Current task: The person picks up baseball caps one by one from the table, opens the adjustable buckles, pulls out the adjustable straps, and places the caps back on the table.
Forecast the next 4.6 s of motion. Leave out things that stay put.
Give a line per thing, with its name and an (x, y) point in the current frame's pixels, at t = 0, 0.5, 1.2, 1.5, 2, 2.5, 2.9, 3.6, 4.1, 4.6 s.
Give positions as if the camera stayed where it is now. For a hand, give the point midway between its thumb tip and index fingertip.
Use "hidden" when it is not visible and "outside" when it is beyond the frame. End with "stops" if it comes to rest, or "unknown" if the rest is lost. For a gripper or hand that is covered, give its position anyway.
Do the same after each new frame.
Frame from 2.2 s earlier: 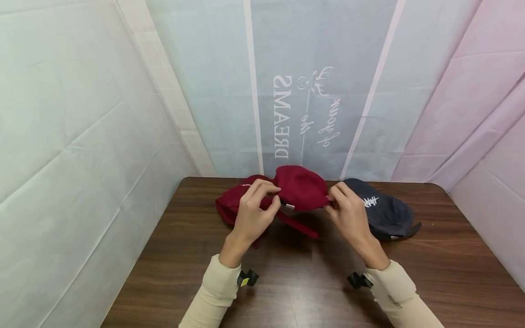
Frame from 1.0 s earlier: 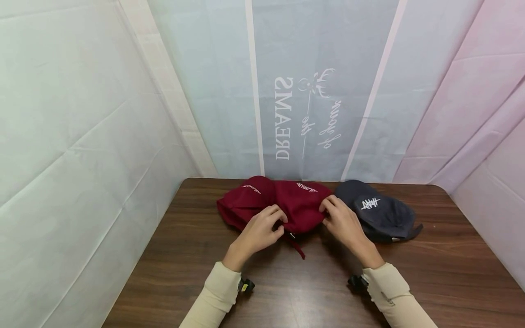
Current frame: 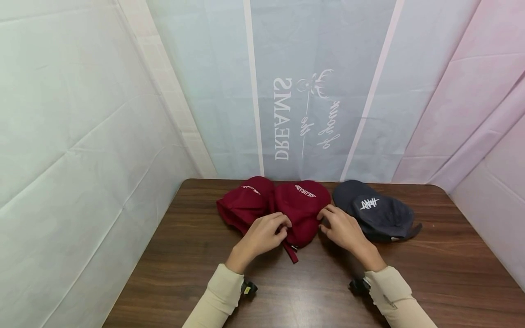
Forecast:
dark gray baseball cap with white logo: (379, 211) (379, 211) (379, 211) (379, 211) (379, 211) (379, 211) (378, 212) (374, 215) (371, 218) (368, 222)
left hand: (291, 231) (304, 228) (330, 227) (339, 224) (354, 224) (365, 225) (373, 227) (371, 229) (367, 224) (363, 216)
right hand: (325, 226) (330, 225) (350, 225) (360, 226) (378, 228) (397, 232) (403, 235) (395, 235) (392, 230) (387, 218)

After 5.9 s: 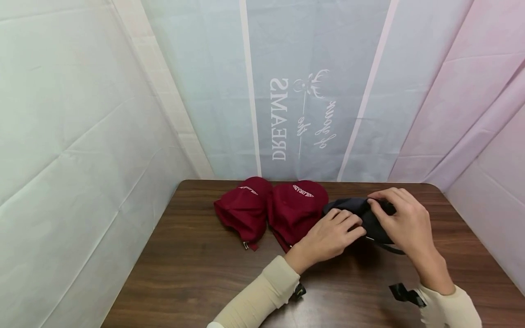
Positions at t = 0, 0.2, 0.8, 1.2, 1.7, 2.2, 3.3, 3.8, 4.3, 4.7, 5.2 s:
dark gray baseball cap with white logo: (367, 220) (367, 220) (367, 223) (366, 220) (362, 211) (359, 203) (341, 242) (341, 251) (335, 255) (333, 259) (329, 261)
left hand: (366, 233) (364, 232) (360, 227) (358, 221) (355, 213) (350, 205) (336, 207) (342, 212) (348, 218) (342, 217) (335, 217)
right hand: (378, 201) (378, 200) (377, 199) (378, 199) (378, 209) (372, 219) (369, 213) (363, 211) (350, 212) (344, 214) (342, 213)

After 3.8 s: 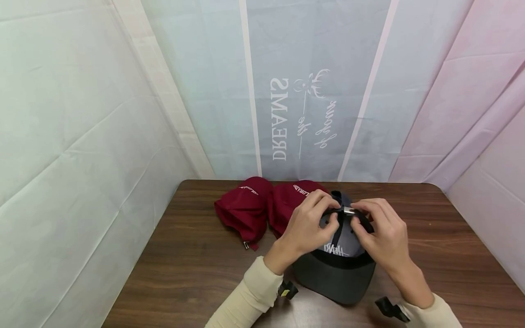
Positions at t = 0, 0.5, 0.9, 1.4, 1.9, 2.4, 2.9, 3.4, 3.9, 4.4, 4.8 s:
dark gray baseball cap with white logo: (340, 251) (335, 255) (333, 259) (329, 261) stops
left hand: (342, 212) (348, 218) (342, 217) (335, 217) (333, 215) (332, 215) (330, 216) (331, 215) (332, 214) (331, 212) (326, 209)
right hand: (363, 211) (350, 212) (344, 214) (342, 213) (341, 217) stops

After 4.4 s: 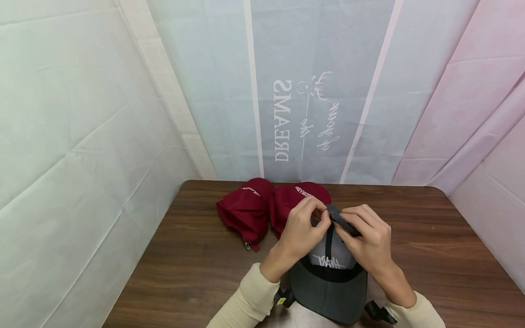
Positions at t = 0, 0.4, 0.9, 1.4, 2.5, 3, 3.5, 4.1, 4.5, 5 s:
dark gray baseball cap with white logo: (330, 262) (329, 262) (329, 261) (326, 267) (326, 263) (323, 264) (322, 265) stops
left hand: (333, 214) (328, 211) (330, 209) (332, 212) (329, 217) (324, 217) (318, 216) (329, 217) (327, 217) (324, 216)

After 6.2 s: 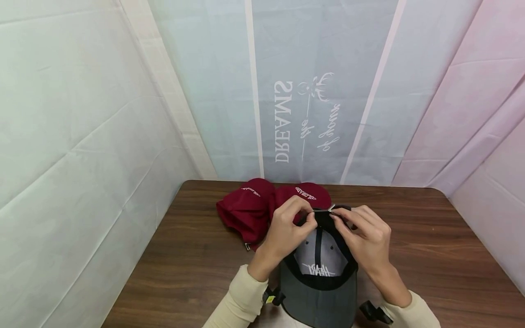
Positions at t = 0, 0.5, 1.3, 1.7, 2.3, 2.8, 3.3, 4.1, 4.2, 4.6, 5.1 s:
left hand: (317, 216) (313, 216) (309, 217) (305, 214) (303, 210) (307, 218) (317, 230) (322, 224) (323, 223) (328, 222) (317, 215)
right hand: (340, 214) (341, 215) (345, 217) (349, 213) (353, 212) (353, 212) (354, 213) (352, 214) (352, 214) (348, 216) (345, 222)

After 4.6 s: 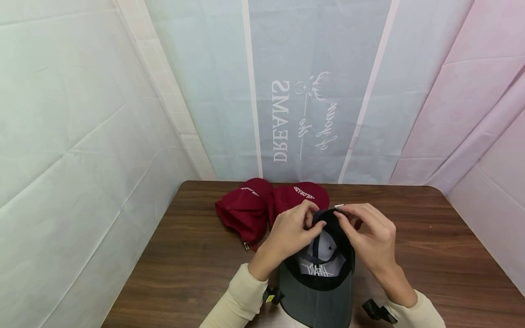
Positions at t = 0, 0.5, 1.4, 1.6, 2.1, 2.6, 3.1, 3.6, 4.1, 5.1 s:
dark gray baseball cap with white logo: (317, 271) (314, 268) (300, 249) (298, 248) (301, 247) (311, 245) (321, 238) (332, 229) (342, 218) (352, 199)
left hand: (325, 220) (314, 213) (289, 197) (286, 196) (287, 197) (291, 198) (297, 199) (305, 199) (316, 198) (331, 198)
right hand: (344, 212) (341, 218) (329, 234) (330, 244) (337, 249) (347, 245) (355, 239) (366, 229) (380, 217) (393, 198)

